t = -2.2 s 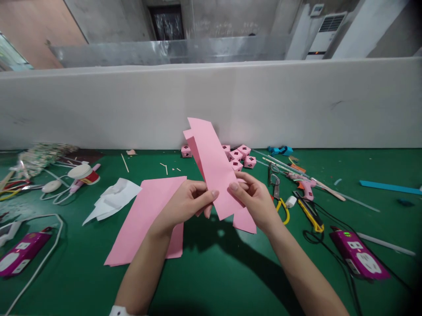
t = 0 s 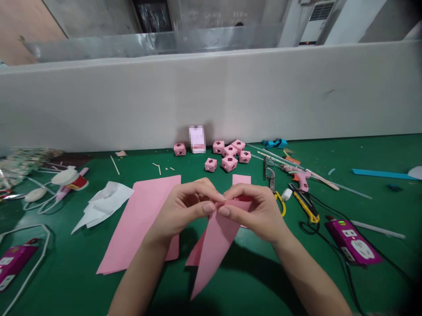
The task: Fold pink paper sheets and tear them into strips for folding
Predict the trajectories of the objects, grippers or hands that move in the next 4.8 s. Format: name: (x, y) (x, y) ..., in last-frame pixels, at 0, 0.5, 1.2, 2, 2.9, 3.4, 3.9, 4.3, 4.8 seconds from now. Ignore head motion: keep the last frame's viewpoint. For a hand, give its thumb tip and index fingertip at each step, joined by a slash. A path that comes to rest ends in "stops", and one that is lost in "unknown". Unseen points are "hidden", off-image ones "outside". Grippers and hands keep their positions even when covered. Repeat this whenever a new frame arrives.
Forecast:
folded pink paper strip: (216, 239) (218, 229) (211, 212) (214, 209) (213, 217) (219, 225) (217, 220) (212, 208) (216, 211)
left hand: (217, 205)/(221, 202) (216, 195)/(216, 196) (202, 180)/(202, 182) (202, 178)/(201, 181) (197, 175)/(197, 176) (203, 185)/(207, 182) (204, 181)/(203, 183) (194, 176)/(194, 180) (196, 176)/(196, 182)
right hand: (216, 213)/(218, 206) (216, 199)/(219, 195) (226, 181)/(225, 180) (228, 178)/(225, 175) (221, 184)/(221, 188) (228, 183)/(224, 185) (227, 180)/(223, 184) (223, 182)/(222, 186) (228, 178)/(226, 183)

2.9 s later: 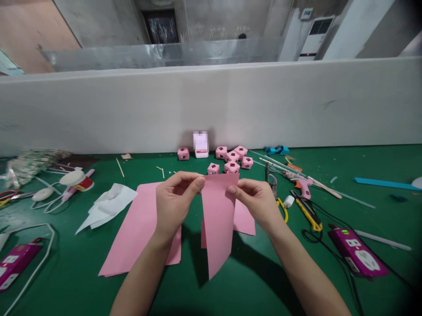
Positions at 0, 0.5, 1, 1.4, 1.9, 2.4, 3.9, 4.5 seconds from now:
folded pink paper strip: (218, 219) (224, 227) (222, 222) (217, 210) (221, 213) (228, 214) (225, 212) (221, 208)
left hand: (203, 179)/(203, 179) (210, 188)/(212, 185) (210, 184)/(209, 186) (201, 179)/(200, 183) (203, 179)/(202, 185) (213, 186)/(210, 189) (209, 187)/(212, 189) (208, 189)/(208, 191)
right hand: (226, 187)/(226, 192) (233, 187)/(228, 189) (232, 184)/(228, 188) (228, 186)/(226, 190) (232, 182)/(230, 187) (237, 178)/(235, 185) (221, 192)/(217, 194) (221, 195)/(219, 197)

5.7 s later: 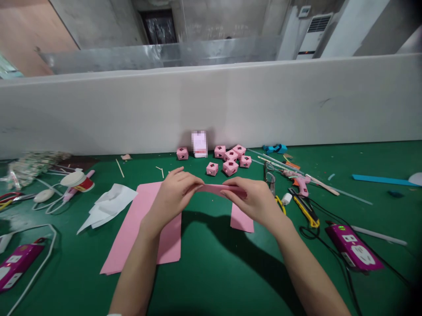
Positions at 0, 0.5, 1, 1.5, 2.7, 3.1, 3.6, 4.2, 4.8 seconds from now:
folded pink paper strip: (213, 190) (213, 196) (211, 204) (213, 208) (202, 206) (212, 202) (209, 212) (210, 213) (211, 218)
left hand: (200, 184)/(205, 187) (205, 192)/(207, 194) (208, 196)/(211, 199) (214, 199)/(217, 200) (204, 179)/(201, 183) (208, 186)/(206, 186) (205, 187)/(203, 191) (205, 189)/(203, 194) (208, 201)/(209, 202)
right hand: (223, 191)/(223, 188) (226, 191)/(224, 192) (225, 196)/(222, 197) (220, 201)/(217, 202) (229, 185)/(228, 170) (225, 200)/(223, 180) (225, 201)/(224, 186) (228, 205)/(224, 189) (225, 232)/(222, 214)

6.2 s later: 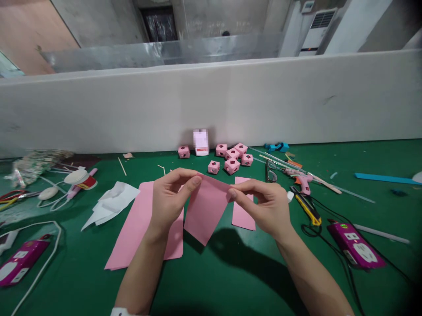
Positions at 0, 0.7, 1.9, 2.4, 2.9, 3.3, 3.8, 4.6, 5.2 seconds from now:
folded pink paper strip: (207, 208) (206, 210) (213, 203) (213, 203) (211, 199) (210, 198) (211, 197) (205, 206) (206, 205)
left hand: (200, 178)/(200, 177) (202, 180)/(200, 184) (212, 190)/(212, 184) (213, 189)/(212, 185) (212, 186)/(208, 187) (207, 175)/(202, 183) (205, 174)/(200, 182) (202, 174)/(197, 177) (198, 170)/(196, 173)
right hand: (230, 193)/(229, 194) (230, 196)/(229, 198) (228, 199)/(228, 192) (226, 199)/(228, 194) (225, 194)/(226, 193) (227, 186)/(229, 188) (228, 184)/(230, 186) (222, 189)/(224, 192) (220, 190)/(222, 193)

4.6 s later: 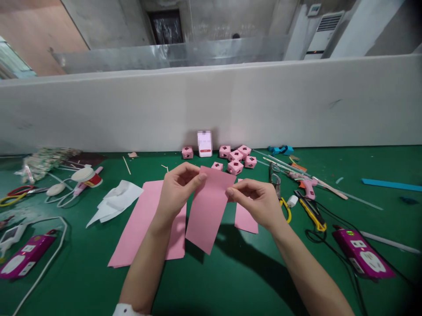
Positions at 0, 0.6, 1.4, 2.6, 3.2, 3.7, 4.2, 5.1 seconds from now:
folded pink paper strip: (210, 208) (211, 207) (211, 208) (213, 200) (217, 193) (218, 191) (213, 203) (218, 210)
left hand: (207, 176)/(202, 178) (203, 172)/(201, 174) (207, 175)/(206, 175) (218, 187)/(217, 184) (214, 178)/(209, 181) (212, 177)/(208, 178) (210, 175)/(204, 180) (224, 194)/(225, 197)
right hand: (227, 191)/(228, 195) (225, 192)/(226, 195) (227, 192)/(229, 196) (228, 201)/(227, 195) (231, 191)/(233, 192) (231, 190)/(233, 192) (228, 195)/(229, 197) (230, 193)/(232, 177)

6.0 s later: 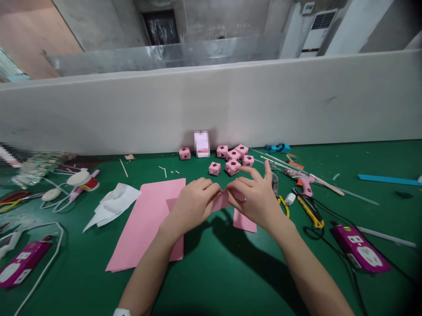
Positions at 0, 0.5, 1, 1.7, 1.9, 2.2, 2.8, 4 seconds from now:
folded pink paper strip: (219, 201) (211, 194) (223, 198) (224, 193) (230, 193) (220, 183) (222, 199) (215, 204)
left hand: (215, 192)/(218, 197) (211, 190)/(211, 194) (213, 191)/(211, 196) (186, 175)/(184, 182) (176, 169)/(174, 175) (174, 170)/(193, 172) (198, 173)/(202, 172) (211, 195)/(210, 188)
right hand: (230, 188)/(229, 192) (239, 183)/(238, 177) (232, 193)/(232, 198) (243, 190)/(242, 194) (250, 186)/(250, 191) (240, 183)/(240, 188) (224, 191)/(217, 186) (234, 187)/(232, 187)

